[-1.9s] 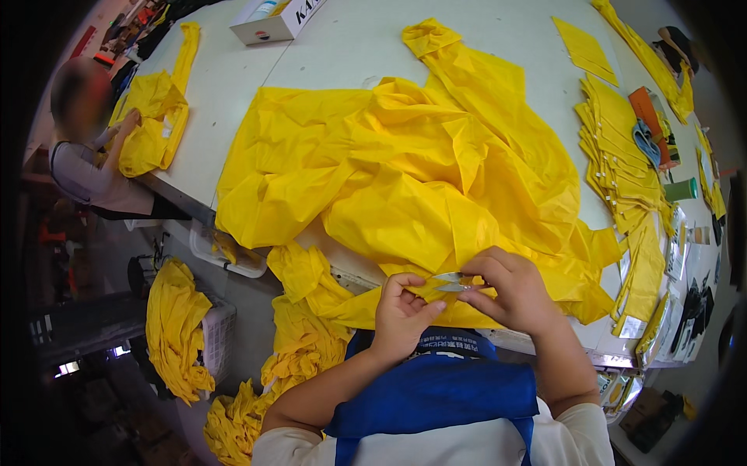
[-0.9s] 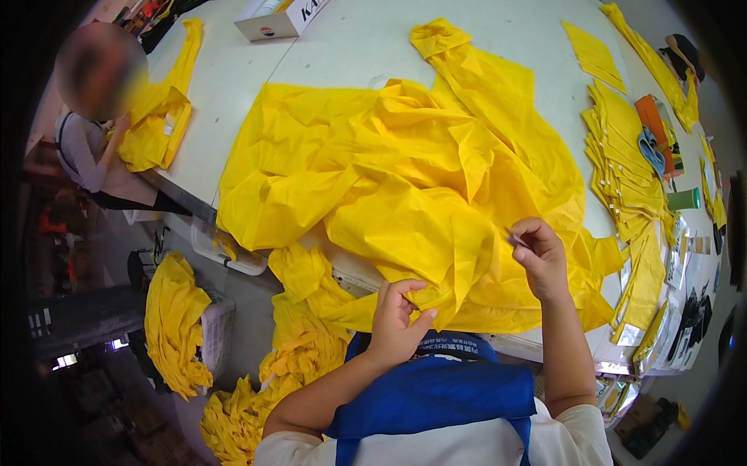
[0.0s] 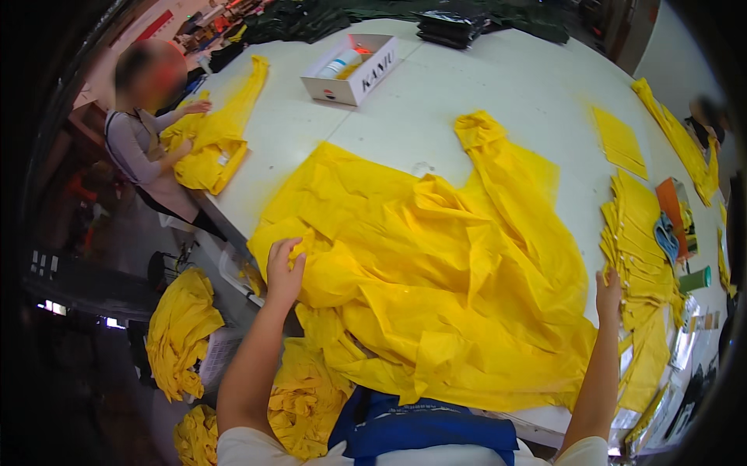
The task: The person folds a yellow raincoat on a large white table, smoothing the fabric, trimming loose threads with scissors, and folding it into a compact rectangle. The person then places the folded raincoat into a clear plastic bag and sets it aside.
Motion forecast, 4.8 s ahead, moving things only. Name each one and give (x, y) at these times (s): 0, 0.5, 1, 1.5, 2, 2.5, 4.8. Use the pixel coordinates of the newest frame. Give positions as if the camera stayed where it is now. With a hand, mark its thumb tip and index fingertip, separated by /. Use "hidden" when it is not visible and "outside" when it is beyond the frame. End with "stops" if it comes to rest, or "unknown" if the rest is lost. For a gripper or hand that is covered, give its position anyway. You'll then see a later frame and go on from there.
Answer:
yellow raincoat: (426, 274) (434, 280) (435, 278) (416, 258) (428, 264) (423, 266) outside
small metal thread scissors: (607, 274) hidden hidden hidden hidden hidden (612, 321)
left hand: (300, 255)/(296, 241) (398, 230)/(397, 203) (327, 175)/(321, 168) (288, 125)/(300, 118) (337, 137)/(350, 111) (359, 124)/(367, 113) (100, 34)/(107, 18)
right hand: (598, 278)/(609, 272) (597, 260)/(594, 271) (627, 295)/(619, 286) (648, 299)/(639, 287) (636, 306)/(627, 294) (632, 317)/(625, 305) unknown

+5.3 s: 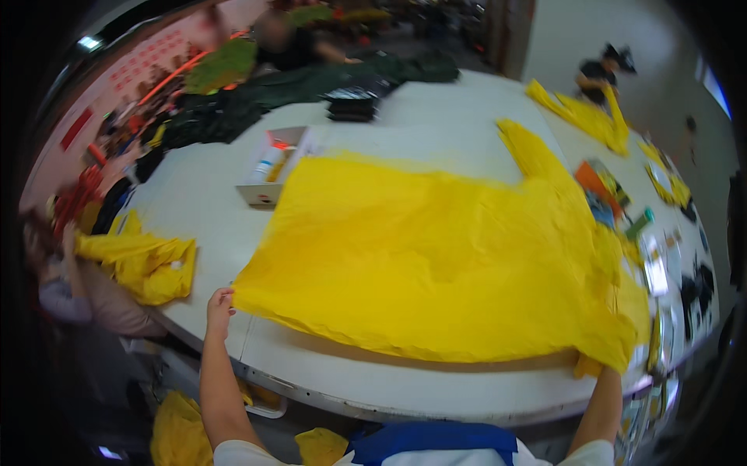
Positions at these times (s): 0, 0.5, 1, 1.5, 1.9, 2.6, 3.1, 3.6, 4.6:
yellow raincoat: (438, 256) (457, 279) (491, 291) (512, 291) (515, 298) (502, 298) (504, 291) (496, 290) (533, 288)
left hand: (228, 296)/(232, 291) (248, 287)/(239, 271) (500, 392)/(512, 373) (498, 402)/(507, 386) (510, 409)/(527, 389) (525, 405)/(530, 390) (494, 378)/(490, 371) (426, 357)/(419, 351) (499, 352)/(491, 332)
right hand: (625, 320)/(622, 317) (602, 397)/(601, 392) (594, 361)/(597, 354) (604, 297)/(618, 285) (598, 388)/(608, 382) (514, 415)/(512, 404) (600, 333)/(596, 329) (591, 318)/(595, 310) (564, 323)/(563, 320)

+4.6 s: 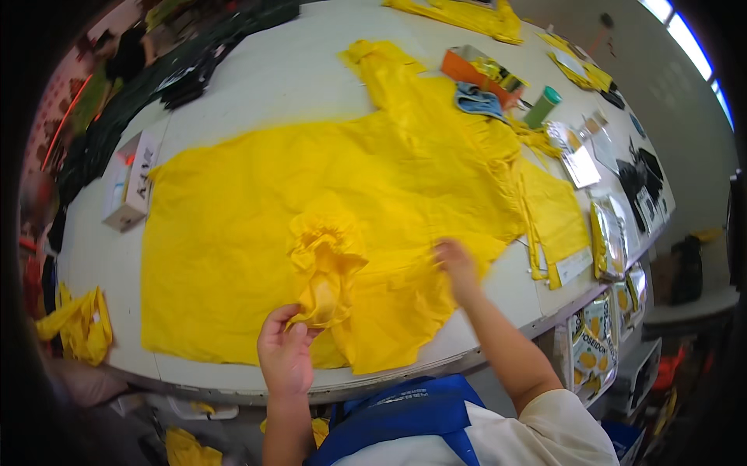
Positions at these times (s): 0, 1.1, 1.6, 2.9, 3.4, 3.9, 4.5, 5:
yellow raincoat: (344, 227) (369, 221) (326, 240) (312, 259) (302, 251) (282, 256) (301, 248) (321, 242)
small metal thread scissors: hidden (466, 215) (445, 295) (404, 316) (490, 291) (534, 274) stops
left hand: (305, 322)/(294, 296) (358, 292)/(337, 267) (381, 304)/(360, 271) (387, 328)/(353, 287) (322, 320)/(330, 297) (352, 356)/(350, 340) (249, 337)/(242, 318) (250, 337)/(245, 314)
right hand: (443, 255)/(441, 250) (477, 229)/(477, 226) (417, 306)/(421, 279) (406, 329)/(415, 312) (504, 256)/(513, 248) (362, 346)/(349, 327) (465, 253)/(467, 224) (496, 248)/(492, 232)

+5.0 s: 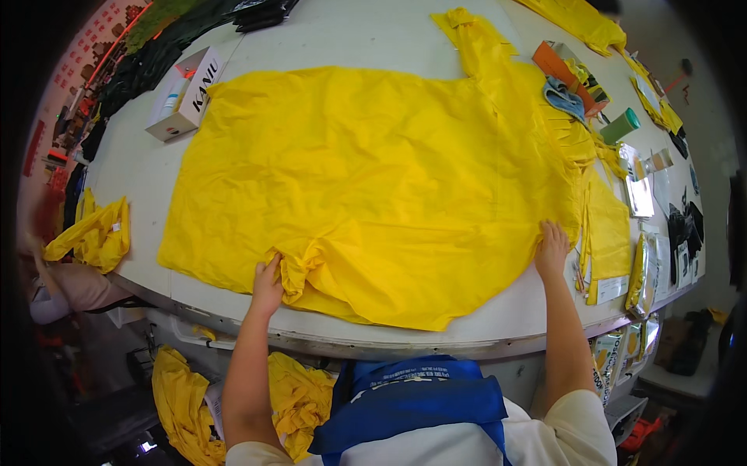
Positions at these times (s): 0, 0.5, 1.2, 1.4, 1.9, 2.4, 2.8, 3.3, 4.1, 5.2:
yellow raincoat: (379, 192) (354, 193) (336, 190) (331, 192) (330, 192) (329, 193) (340, 192) (341, 188) (321, 184) (324, 197)
left hand: (279, 279)/(279, 254) (278, 280)/(273, 252) (247, 232)/(250, 237) (235, 224)/(240, 223) (238, 247)/(240, 245) (250, 227)/(242, 215) (218, 235)/(205, 226) (233, 226)/(234, 209) (240, 229)/(243, 234) (200, 282)/(194, 277)
right hand: (547, 241)/(548, 224) (526, 223)/(531, 217) (414, 304)/(419, 269) (414, 298)/(421, 261) (442, 258)/(455, 235) (444, 259)/(458, 236) (448, 263)/(461, 239) (474, 322)/(466, 309) (469, 322)/(463, 309) (480, 328)/(471, 314)

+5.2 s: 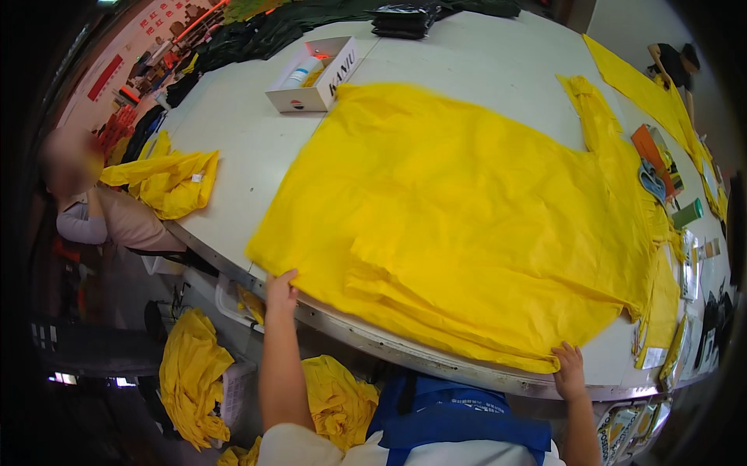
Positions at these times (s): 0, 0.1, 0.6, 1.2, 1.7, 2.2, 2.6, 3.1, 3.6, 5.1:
yellow raincoat: (467, 221) (464, 238) (491, 223) (510, 228) (519, 230) (504, 244) (487, 237) (476, 223) (485, 224) (475, 223)
left hand: (294, 268)/(286, 261) (280, 275)/(270, 266) (427, 230)/(423, 204) (499, 294)/(494, 282) (491, 283)/(493, 254) (487, 306)/(492, 279) (318, 158)/(301, 164) (312, 146)/(321, 146) (327, 174)/(336, 170) (322, 176)/(324, 171)
right hand: (558, 369)/(555, 355) (577, 370)/(578, 360) (592, 244)/(596, 248) (582, 244)/(584, 250) (617, 309)/(618, 315) (587, 304)/(596, 283) (575, 298)/(585, 282) stops

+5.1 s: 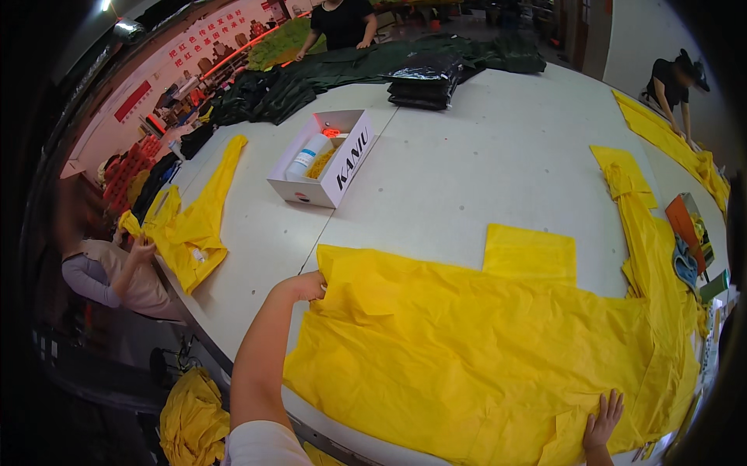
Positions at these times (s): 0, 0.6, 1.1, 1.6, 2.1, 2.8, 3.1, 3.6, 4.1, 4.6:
yellow raincoat: (496, 355) (498, 355) (495, 356) (494, 356) (491, 358) (492, 360) (472, 364) (461, 362) (479, 354) (511, 383)
left hand: (330, 291)/(333, 282) (343, 298)/(346, 296) (329, 307)/(331, 311) (312, 312)/(312, 314) (324, 316)/(330, 312) (318, 324)/(318, 318) (318, 323)/(319, 320) (291, 338)/(290, 342) (374, 316)/(372, 292) (360, 314)/(353, 289)

